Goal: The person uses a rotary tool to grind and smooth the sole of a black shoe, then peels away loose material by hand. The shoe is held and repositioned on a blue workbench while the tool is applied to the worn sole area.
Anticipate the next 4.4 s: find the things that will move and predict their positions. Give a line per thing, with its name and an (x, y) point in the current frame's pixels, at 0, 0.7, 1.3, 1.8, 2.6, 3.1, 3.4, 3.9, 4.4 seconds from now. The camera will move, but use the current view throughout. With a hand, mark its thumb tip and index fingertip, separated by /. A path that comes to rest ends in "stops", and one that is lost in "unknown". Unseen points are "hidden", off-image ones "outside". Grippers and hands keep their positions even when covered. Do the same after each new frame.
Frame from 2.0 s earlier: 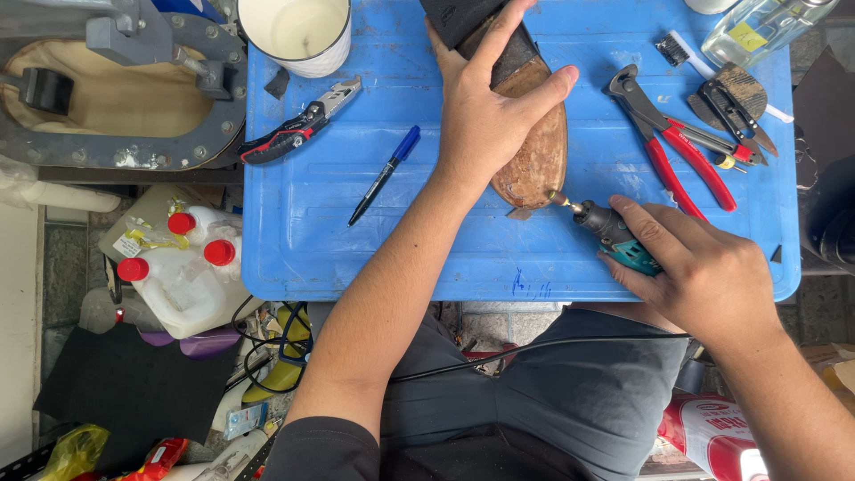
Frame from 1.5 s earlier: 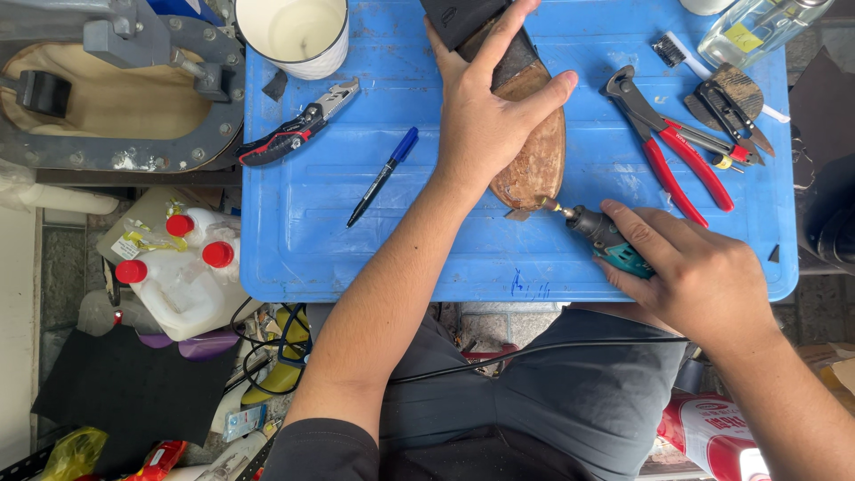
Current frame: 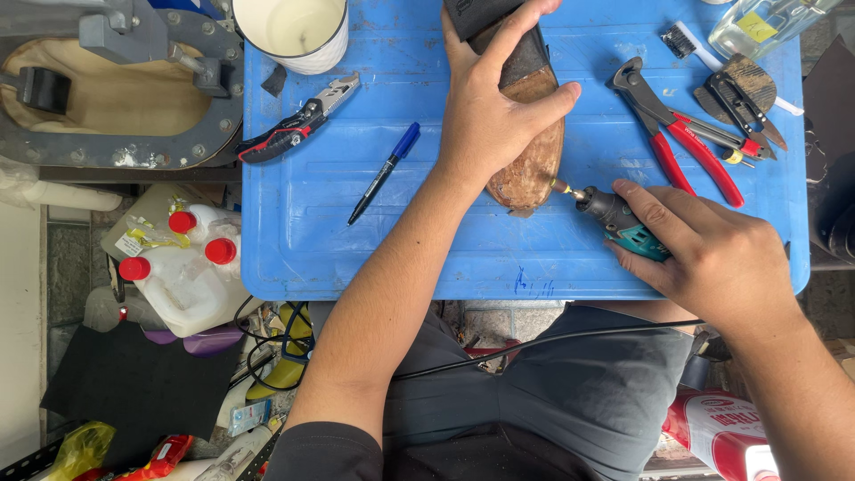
black shoe with worn brown sole: (517, 88) (516, 89) (528, 87) (550, 92) (531, 86) (517, 86) (518, 88) (528, 80) (527, 83)
teal and black rotary tool: (639, 235) (630, 238) (642, 242) (643, 231) (620, 208) (611, 213) (611, 218) (604, 235) (600, 234)
left hand: (579, 93)/(549, 10) (568, 96)/(550, 22) (586, 106)/(567, 27) (583, 96)/(586, 51) (533, 104)/(549, 51) (521, 107)/(534, 52) (522, 110)/(536, 58) (530, 98)/(539, 49) (534, 101)/(543, 52)
right hand: (622, 250)/(622, 182) (619, 255)/(606, 192) (617, 257)/(624, 193) (607, 247)/(636, 184) (589, 230)/(600, 162) (585, 233)/(599, 170) (588, 236)/(598, 173) (580, 249)/(582, 187) (580, 245)/(584, 186)

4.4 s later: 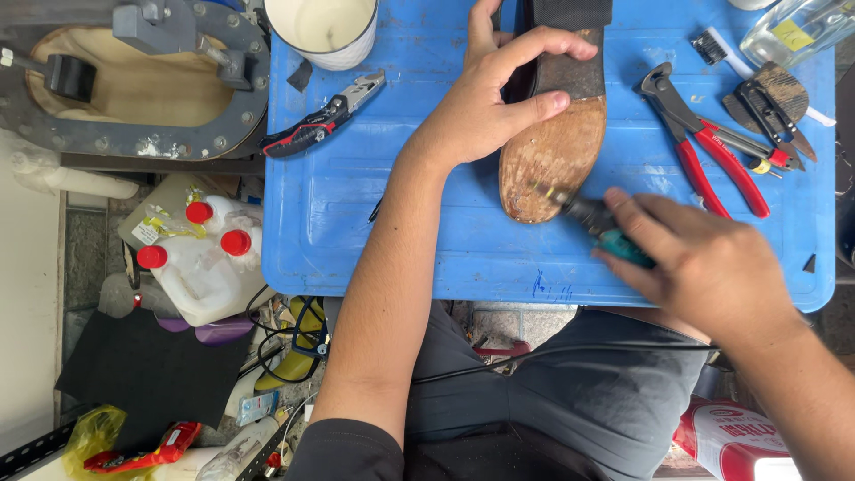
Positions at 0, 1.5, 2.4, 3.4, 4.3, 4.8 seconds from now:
black shoe with worn brown sole: (562, 88) (564, 92) (574, 93) (574, 93) (576, 130) (550, 142)
teal and black rotary tool: (629, 244) (632, 255) (623, 243) (678, 239) (717, 252) (720, 243)
left hand: (568, 106)/(582, 57) (571, 108)/(584, 61) (580, 109)/(590, 67) (578, 106)/(589, 70) (637, 165)/(642, 134) (588, 233)/(608, 170)
right hand: (608, 255)/(616, 195) (606, 263)/(617, 206) (605, 256)/(611, 203) (639, 265)/(664, 190) (762, 227)/(718, 171) (763, 225)/(716, 169)

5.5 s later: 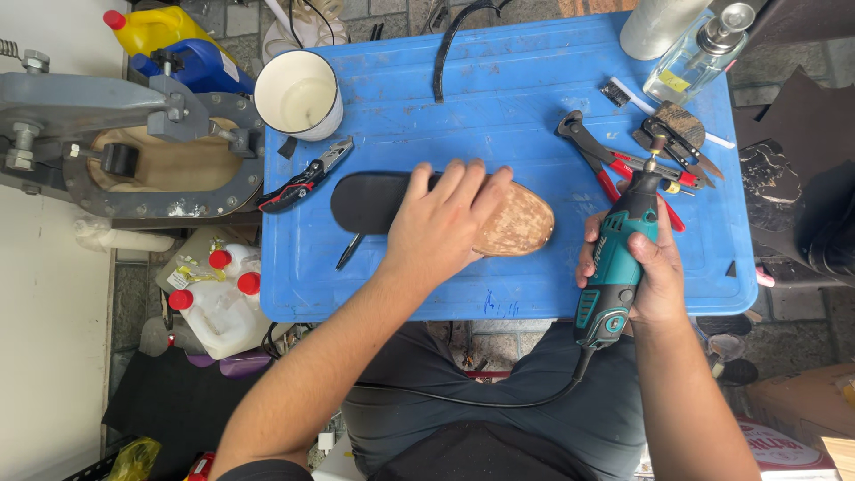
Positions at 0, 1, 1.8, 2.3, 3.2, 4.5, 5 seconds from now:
black shoe with worn brown sole: (444, 214) (415, 227) (414, 225) (411, 223) (409, 221) stops
teal and black rotary tool: (619, 259) (558, 303) (552, 302) (549, 300) (553, 299) (550, 298) (537, 295)
left hand: (489, 233)/(504, 168) (471, 248)/(433, 167) (485, 261)/(431, 165) (483, 259)/(429, 165) (483, 260)/(429, 165) (479, 256)/(427, 162) (476, 254)/(421, 160)
right hand: (637, 239)/(629, 186) (524, 315)/(561, 255) (518, 313)/(554, 249) (515, 311)/(551, 247) (520, 306)/(555, 245) (517, 308)/(553, 248) (504, 305)/(538, 249)

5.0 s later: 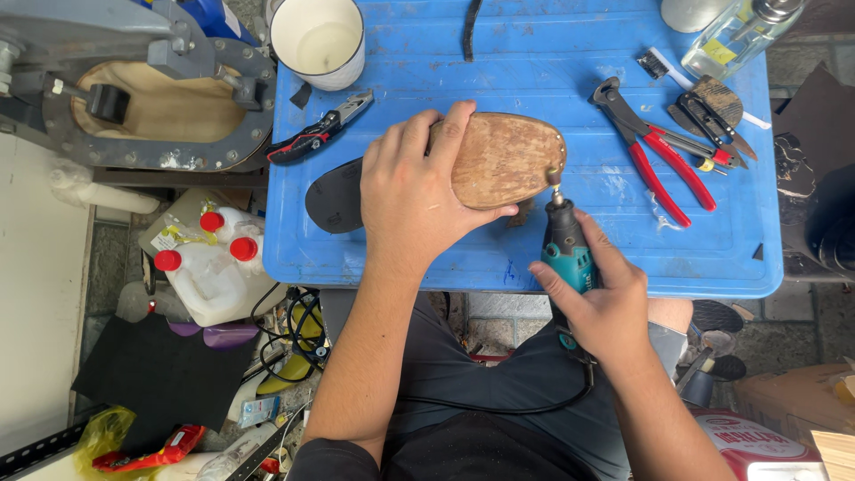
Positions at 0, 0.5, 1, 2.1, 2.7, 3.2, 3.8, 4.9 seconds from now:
black shoe with worn brown sole: (438, 171) (438, 171) (440, 172) (447, 174) (445, 174) (444, 171) (444, 168) (452, 198)
teal and black rotary tool: (569, 263) (560, 267) (562, 265) (558, 264) (545, 267) (555, 264) (552, 266) (598, 267)
left hand: (510, 215)/(466, 104) (511, 209)/(463, 102) (510, 209)/(464, 101) (517, 202)/(474, 105) (519, 196)/(474, 105) (516, 201)/(469, 99) (516, 198)/(464, 94) (478, 235)/(524, 139)
right hand: (533, 271)/(574, 215) (523, 276)/(568, 217) (525, 270)/(567, 213) (519, 268)/(565, 207) (510, 272)/(552, 210) (517, 267)/(560, 208) (517, 270)/(562, 209) (579, 259)/(595, 198)

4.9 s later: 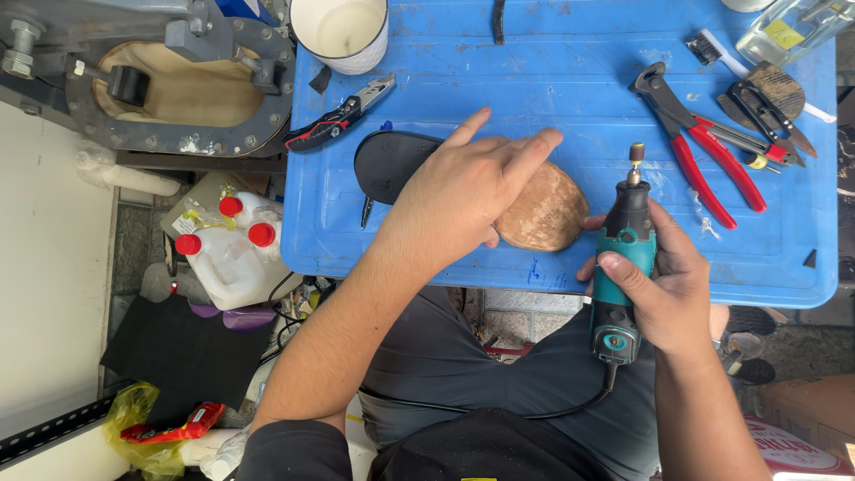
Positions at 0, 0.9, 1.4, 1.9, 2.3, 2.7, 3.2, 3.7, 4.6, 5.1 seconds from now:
black shoe with worn brown sole: (472, 190) (471, 171) (471, 172) (468, 172) (468, 173) (470, 172) (469, 171) (469, 173) (484, 148) (488, 153)
teal and black rotary tool: (624, 267) (629, 222) (619, 200) (612, 219) (609, 237) (602, 242) (608, 226) (614, 238) (593, 268) (587, 263)
left hand: (497, 230)/(553, 129) (482, 215)/(489, 129) (483, 216)/(488, 131) (483, 217)/(488, 132) (484, 217)/(489, 131) (484, 217)/(489, 130) (484, 217)/(489, 131) (484, 216)/(489, 132) (511, 183)/(482, 105) (521, 192)/(477, 116)
right hand: (604, 258)/(624, 194) (600, 259)/(589, 177) (593, 227)/(575, 155) (587, 241)/(568, 171) (580, 261)/(560, 190) (575, 270)/(559, 198) (588, 246)/(564, 180) (591, 256)/(579, 189) (557, 267)/(598, 211) (547, 264)/(585, 202)

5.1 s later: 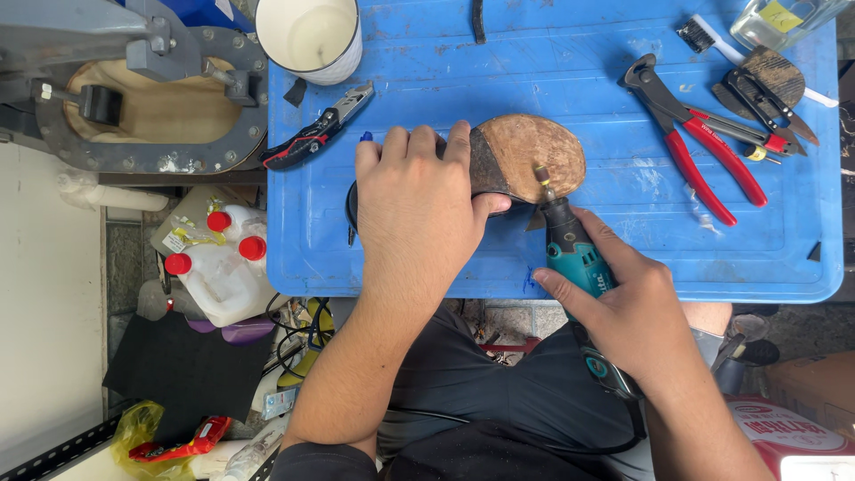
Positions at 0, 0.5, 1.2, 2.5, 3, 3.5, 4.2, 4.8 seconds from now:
teal and black rotary tool: (580, 278) (583, 281) (601, 272) (591, 281) (582, 274) (581, 276) (579, 287) (613, 280)
left hand: (507, 206)/(455, 129) (507, 210)/(458, 131) (503, 209)/(455, 128) (512, 210)/(457, 114) stops
right hand: (538, 281)/(576, 211) (543, 285)/(580, 215) (559, 265)/(607, 209) (553, 279)/(588, 217) (544, 276)/(580, 207) (542, 277)/(583, 215) (542, 290)/(580, 224) (575, 270)/(607, 219)

